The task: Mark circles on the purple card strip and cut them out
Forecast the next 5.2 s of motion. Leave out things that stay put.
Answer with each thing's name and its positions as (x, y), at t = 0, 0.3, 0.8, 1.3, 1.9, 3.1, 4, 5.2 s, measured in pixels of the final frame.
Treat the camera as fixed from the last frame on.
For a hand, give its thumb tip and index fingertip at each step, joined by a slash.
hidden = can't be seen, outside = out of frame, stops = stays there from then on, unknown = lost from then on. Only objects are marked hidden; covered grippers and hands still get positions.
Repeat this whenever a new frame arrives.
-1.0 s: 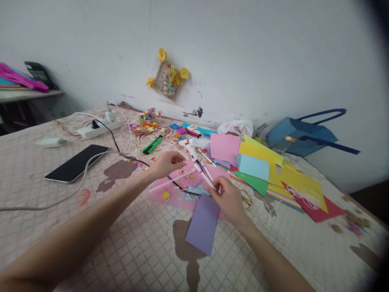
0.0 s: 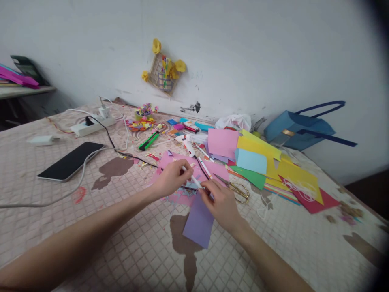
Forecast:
white marker with magenta band: (197, 182) (198, 184) (208, 182) (221, 186) (251, 174) (243, 178) (225, 195) (223, 200)
long translucent glue stick: (172, 175) (172, 175) (172, 175) (172, 175) (175, 173) (184, 170) (198, 169) (196, 173)
left hand: (194, 171)/(190, 175) (190, 161)/(191, 168) (180, 153)/(179, 160) (199, 196)/(194, 199) (180, 162)/(180, 169) (193, 178)/(186, 180) (162, 136)/(159, 142) (185, 156)/(178, 168)
right hand: (201, 189)/(199, 189) (201, 189)/(200, 191) (206, 180)/(207, 188) (207, 181)/(206, 192) (251, 163)/(245, 173) (235, 168)/(233, 176) (211, 185)/(213, 191) (213, 186)/(213, 191)

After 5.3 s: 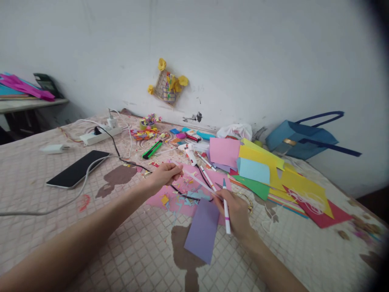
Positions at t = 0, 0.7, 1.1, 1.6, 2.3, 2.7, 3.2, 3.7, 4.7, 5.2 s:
white marker with magenta band: (226, 210) (231, 209) (223, 217) (224, 208) (209, 220) (215, 236) (235, 225) (224, 213) (225, 214) (222, 211)
long translucent glue stick: (199, 182) (204, 175) (188, 181) (182, 161) (178, 172) (178, 180) (180, 183) (186, 181) (195, 186) (178, 173)
purple card strip: (202, 230) (202, 230) (202, 230) (203, 229) (190, 249) (189, 250) (189, 254) stops
left hand: (188, 166)/(180, 177) (185, 174)/(178, 176) (205, 197)/(201, 196) (194, 182)/(193, 183) (188, 187)/(186, 191) (185, 198)/(184, 201) (187, 205)/(188, 206) (190, 207)/(191, 208) (194, 212)/(194, 210) (188, 199)/(188, 203)
right hand: (215, 195)/(215, 200) (215, 194)/(218, 201) (203, 206)/(208, 212) (210, 205)/(211, 199) (197, 210)/(196, 209) (198, 230)/(197, 219) (218, 208)/(210, 203) (208, 212)/(211, 219) (207, 214)/(205, 216) (203, 216)/(204, 217)

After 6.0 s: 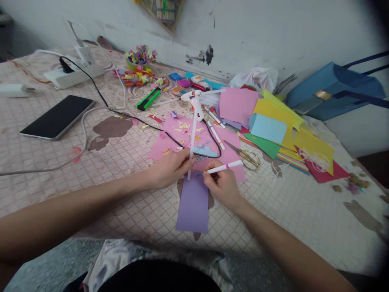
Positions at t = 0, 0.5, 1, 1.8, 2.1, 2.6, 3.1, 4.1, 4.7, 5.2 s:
white marker with magenta band: (222, 168) (222, 168) (218, 169) (225, 174) (223, 174) (223, 174) (233, 177) (223, 181) (229, 188) (225, 188)
right hand: (203, 173)/(205, 176) (203, 173)/(204, 177) (201, 176)/(202, 178) (204, 178)/(204, 181) (203, 179)/(204, 182) (203, 179)/(203, 182) (209, 180)/(210, 182) (203, 185)/(203, 188) (206, 191)/(206, 194) (203, 192)/(203, 196)

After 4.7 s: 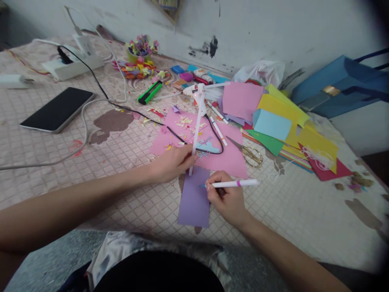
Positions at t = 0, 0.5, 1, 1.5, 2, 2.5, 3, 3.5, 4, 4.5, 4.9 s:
white marker with magenta band: (232, 184) (227, 184) (224, 183) (232, 190) (227, 191) (224, 189) (231, 198) (226, 198) (222, 201) (229, 207) (226, 208)
right hand: (208, 187)/(208, 190) (205, 187)/(205, 191) (203, 187)/(204, 191) (207, 193)/(208, 197) (204, 194)/(205, 198) (202, 193)/(204, 198) (205, 201)/(206, 205) (204, 201)/(205, 205) (203, 201)/(204, 207) (204, 209)/(206, 214) (203, 209)/(203, 214)

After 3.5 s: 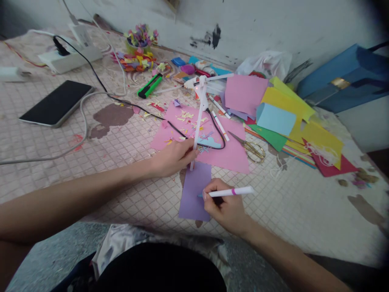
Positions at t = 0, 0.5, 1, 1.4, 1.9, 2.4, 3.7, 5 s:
white marker with magenta band: (227, 192) (223, 195) (230, 202) (227, 202) (238, 185) (238, 191) (247, 182) (251, 144)
long translucent glue stick: (198, 127) (198, 127) (197, 128) (198, 127) (198, 127) (198, 125) (198, 126) (186, 115)
left hand: (198, 151)/(193, 158) (199, 151)/(194, 158) (200, 151)/(194, 158) (199, 152)/(193, 158) (199, 151)/(193, 157) (199, 152)/(193, 158) (199, 152)/(192, 158) (195, 145)/(191, 149)
right hand: (205, 195)/(206, 200) (204, 195)/(205, 201) (205, 203)/(206, 208) (204, 203)/(204, 208) (215, 190)/(218, 195) (213, 197)/(215, 202) (230, 181)/(233, 188) (229, 145)/(231, 150)

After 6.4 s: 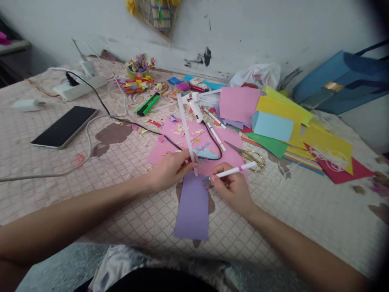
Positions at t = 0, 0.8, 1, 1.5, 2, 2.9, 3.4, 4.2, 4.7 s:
white marker with magenta band: (232, 171) (232, 170) (232, 170) (231, 170) (231, 170) (227, 163) (225, 159) (216, 155) (217, 157)
long translucent glue stick: (187, 135) (199, 139) (201, 139) (211, 146) (211, 144) (208, 145) (212, 148) (209, 145) (210, 144)
left hand: (195, 165)/(196, 165) (197, 169)/(198, 169) (198, 170)/(198, 169) (199, 172)/(197, 171) (202, 172)/(199, 170) (202, 173)/(203, 174) (201, 175)/(198, 173) stops
right hand: (210, 176)/(212, 180) (210, 176)/(211, 178) (211, 177)/(212, 179) (210, 176)/(211, 178) (210, 176)/(211, 178) (209, 169)/(207, 169) (207, 168)/(207, 168) (202, 167)/(203, 167) (203, 168)/(203, 169)

